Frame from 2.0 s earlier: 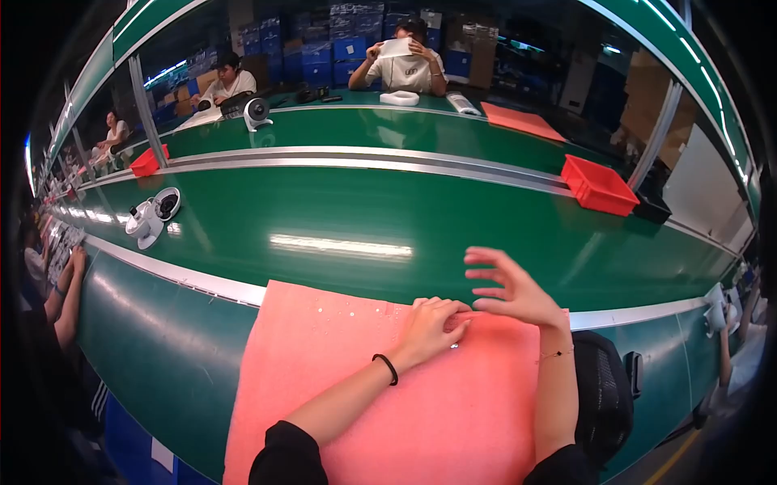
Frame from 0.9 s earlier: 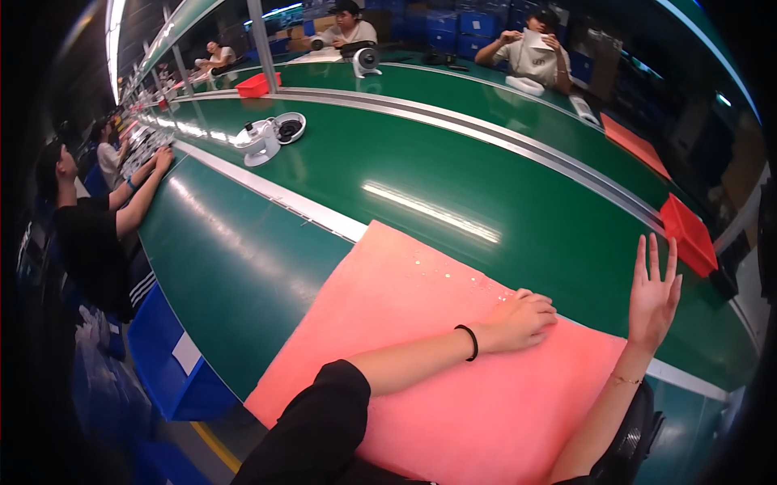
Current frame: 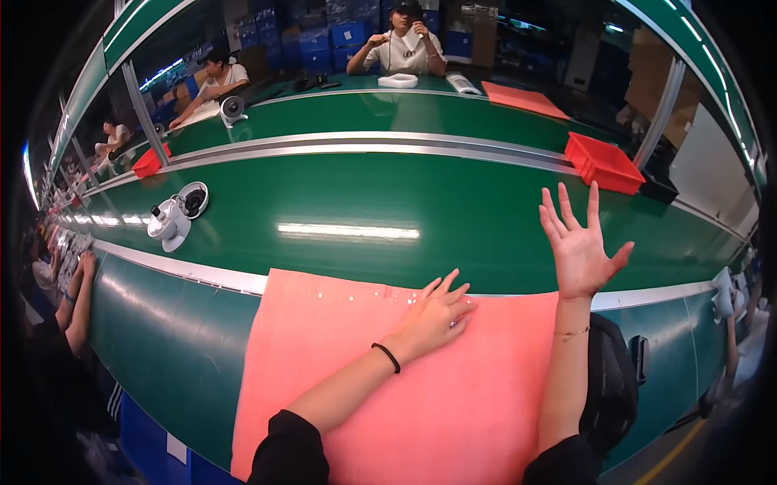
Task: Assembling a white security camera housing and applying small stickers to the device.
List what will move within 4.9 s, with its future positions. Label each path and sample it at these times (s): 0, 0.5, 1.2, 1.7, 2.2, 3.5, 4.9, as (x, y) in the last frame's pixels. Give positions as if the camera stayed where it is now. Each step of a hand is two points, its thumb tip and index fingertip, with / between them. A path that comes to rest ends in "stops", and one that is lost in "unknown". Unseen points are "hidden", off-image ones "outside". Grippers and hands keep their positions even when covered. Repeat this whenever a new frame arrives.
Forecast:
white security camera body with stand: (169, 223) (169, 223) (169, 223) (169, 223) (169, 223) (169, 223) (294, 215)
round camera front cover with black face: (193, 200) (193, 200) (193, 200) (193, 200) (193, 200) (193, 200) (362, 273)
left hand: (462, 319)/(472, 306) (462, 315)/(467, 303) (463, 316)/(468, 307) (464, 316)/(468, 308) (446, 284)/(449, 277) (298, 214)/(264, 203) (253, 192)/(268, 203)
right hand: (635, 244)/(591, 180) (467, 266)/(466, 267) (461, 274)/(456, 277) (461, 274)/(457, 276) (434, 298)/(432, 279) (422, 302)/(413, 287) (442, 323)/(404, 289)

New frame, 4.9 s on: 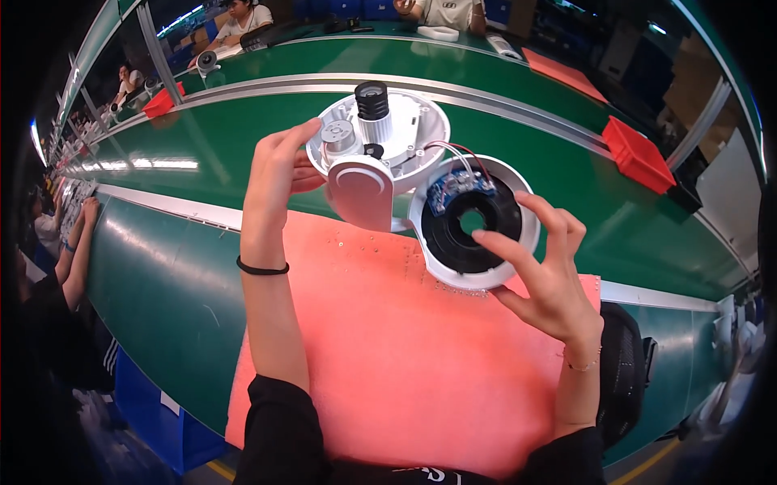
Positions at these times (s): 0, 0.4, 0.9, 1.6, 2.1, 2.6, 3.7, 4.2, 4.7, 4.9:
white security camera body with stand: (374, 148) (370, 165) (396, 339) (412, 321) (404, 321) (406, 328) (402, 323) (410, 333) (420, 335) (424, 335)
round camera front cover with black face: (474, 222) (455, 278) (447, 394) (452, 400) (450, 377) (444, 375) (431, 357) (429, 347) (429, 342) (431, 349)
left hand: (312, 120)/(322, 136) (323, 139)/(341, 144) (465, 326)/(451, 327) (370, 405)/(394, 365) (358, 383)/(379, 360) (368, 388)/(367, 358) (401, 386)/(366, 366) (393, 372)/(340, 361) (397, 367)/(346, 355) (397, 375)/(352, 361)
right hand: (506, 284)/(482, 245) (508, 311)/(498, 302) (490, 392)/(468, 332) (483, 388)/(474, 354) (479, 363)/(467, 332) (471, 360)/(470, 336) (451, 311)/(488, 329) (455, 301)/(466, 315) (450, 290)/(471, 318) (448, 304)/(475, 320)

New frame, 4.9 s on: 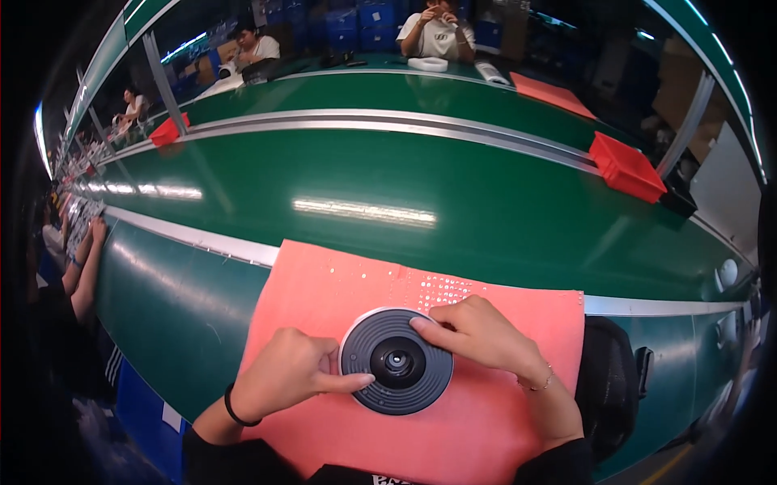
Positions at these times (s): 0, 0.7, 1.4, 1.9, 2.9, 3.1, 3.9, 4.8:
white security camera body with stand: (391, 349) (380, 335) (384, 348) (380, 349) (382, 351) (381, 350) (421, 284) (450, 182)
round camera front cover with black face: (397, 361) (399, 380) (397, 362) (389, 358) (388, 359) (386, 357) (432, 346) (414, 220)
left hand: (369, 387)/(331, 373) (370, 405)/(331, 379) (369, 384)/(325, 371) (362, 376)/(321, 370) (359, 376)/(318, 369) (355, 375)/(313, 365) (397, 369)/(387, 264) (363, 185)/(412, 167)
right hand: (418, 323)/(449, 339) (423, 352)/(454, 358) (406, 338)/(422, 314) (391, 391)/(374, 348) (417, 404)/(385, 311) (417, 408)/(384, 311) (419, 353)/(450, 264) (447, 267)/(517, 185)

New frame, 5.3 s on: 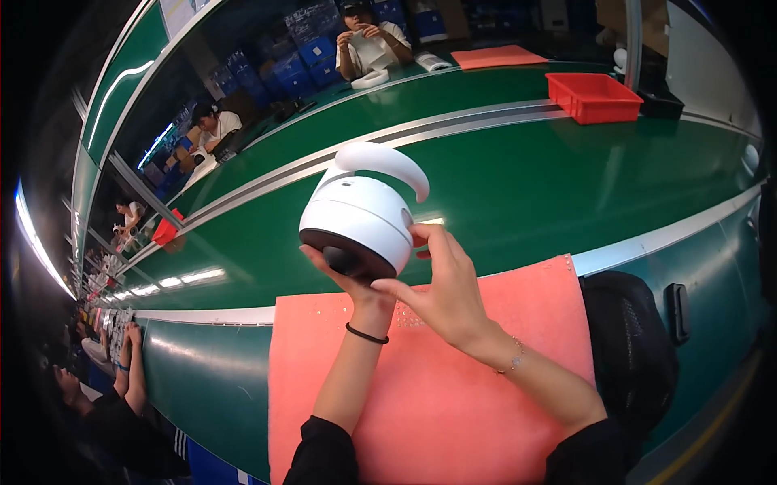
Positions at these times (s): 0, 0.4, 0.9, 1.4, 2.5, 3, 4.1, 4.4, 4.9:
white security camera body with stand: (364, 198) (370, 206) (414, 205) (376, 276) (400, 326) (370, 356) (385, 384) (375, 380) (368, 373)
round camera front cover with black face: (351, 246) (360, 249) (386, 208) (394, 247) (404, 289) (398, 332) (376, 361) (374, 363) (394, 363)
left hand: (297, 250)/(335, 211) (302, 250)/(337, 213) (355, 236)/(383, 212) (378, 259)/(380, 256) (432, 350)/(360, 271) (428, 390)/(329, 313) (391, 388)/(380, 377) (384, 392)/(378, 390) (372, 405)/(373, 387)
right hand: (380, 284)/(410, 224) (388, 284)/(415, 252) (412, 237)/(436, 235) (405, 302)/(416, 192) (407, 285)/(395, 257) (425, 386)/(378, 295) (396, 421)/(360, 310) (404, 413)/(350, 320) (421, 410)/(367, 332)

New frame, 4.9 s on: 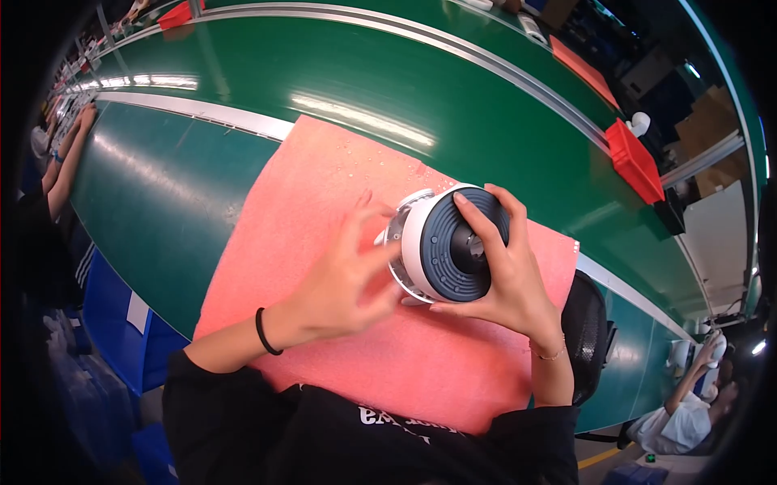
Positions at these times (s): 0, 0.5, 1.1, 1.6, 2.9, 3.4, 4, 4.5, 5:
white security camera body with stand: (407, 242) (412, 240) (427, 257) (425, 259) (442, 82) (420, 81) (441, 75) (394, 71) (474, 111)
round camera front cover with black face: (456, 244) (449, 248) (445, 245) (439, 249) (401, 113) (387, 120) (415, 120) (352, 114) (435, 153)
left hand: (397, 278)/(400, 260) (415, 268)/(385, 248) (414, 251)/(361, 251) (397, 247)/(359, 245) (356, 68)/(415, 58) (323, 95)/(372, 62) (336, 90)/(379, 68) (338, 74)/(400, 56) (345, 89)/(416, 70)
right hand: (441, 303)/(459, 200) (438, 313)/(460, 199) (477, 206)/(482, 238) (466, 220)/(465, 236) (431, 160)/(516, 89) (418, 160)/(473, 123) (438, 156)/(472, 136) (432, 182)/(501, 124) (444, 200)/(538, 117)

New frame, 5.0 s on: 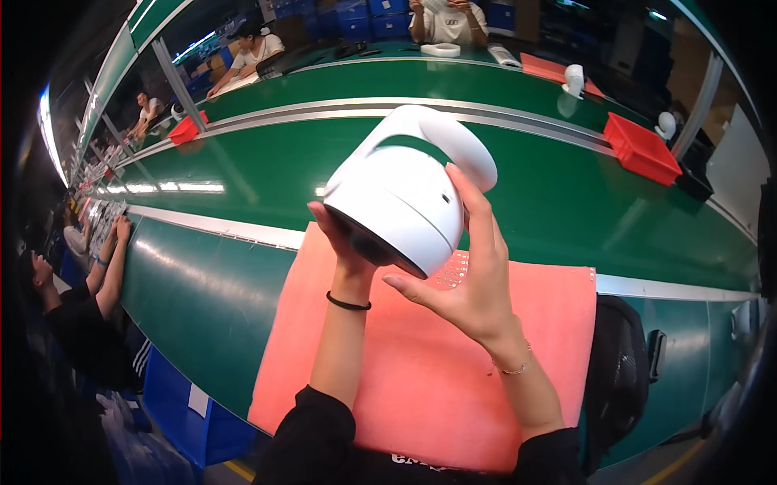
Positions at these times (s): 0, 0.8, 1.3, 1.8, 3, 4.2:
white security camera body with stand: (407, 184) (445, 174) (445, 170) (429, 274) (367, 361) (364, 334)
round camera front cover with black face: (382, 236) (426, 221) (434, 218) (439, 239) (397, 351) (399, 328)
left hand: (299, 202)/(364, 160) (346, 182)/(388, 163) (371, 186)/(394, 168) (438, 306)/(391, 203) (423, 408)/(403, 322) (392, 372)/(401, 334)
right hand: (388, 279)/(453, 168) (447, 223)/(478, 172) (464, 209)/(472, 180) (474, 218)/(450, 261) (413, 403)/(371, 300) (430, 376)/(351, 320)

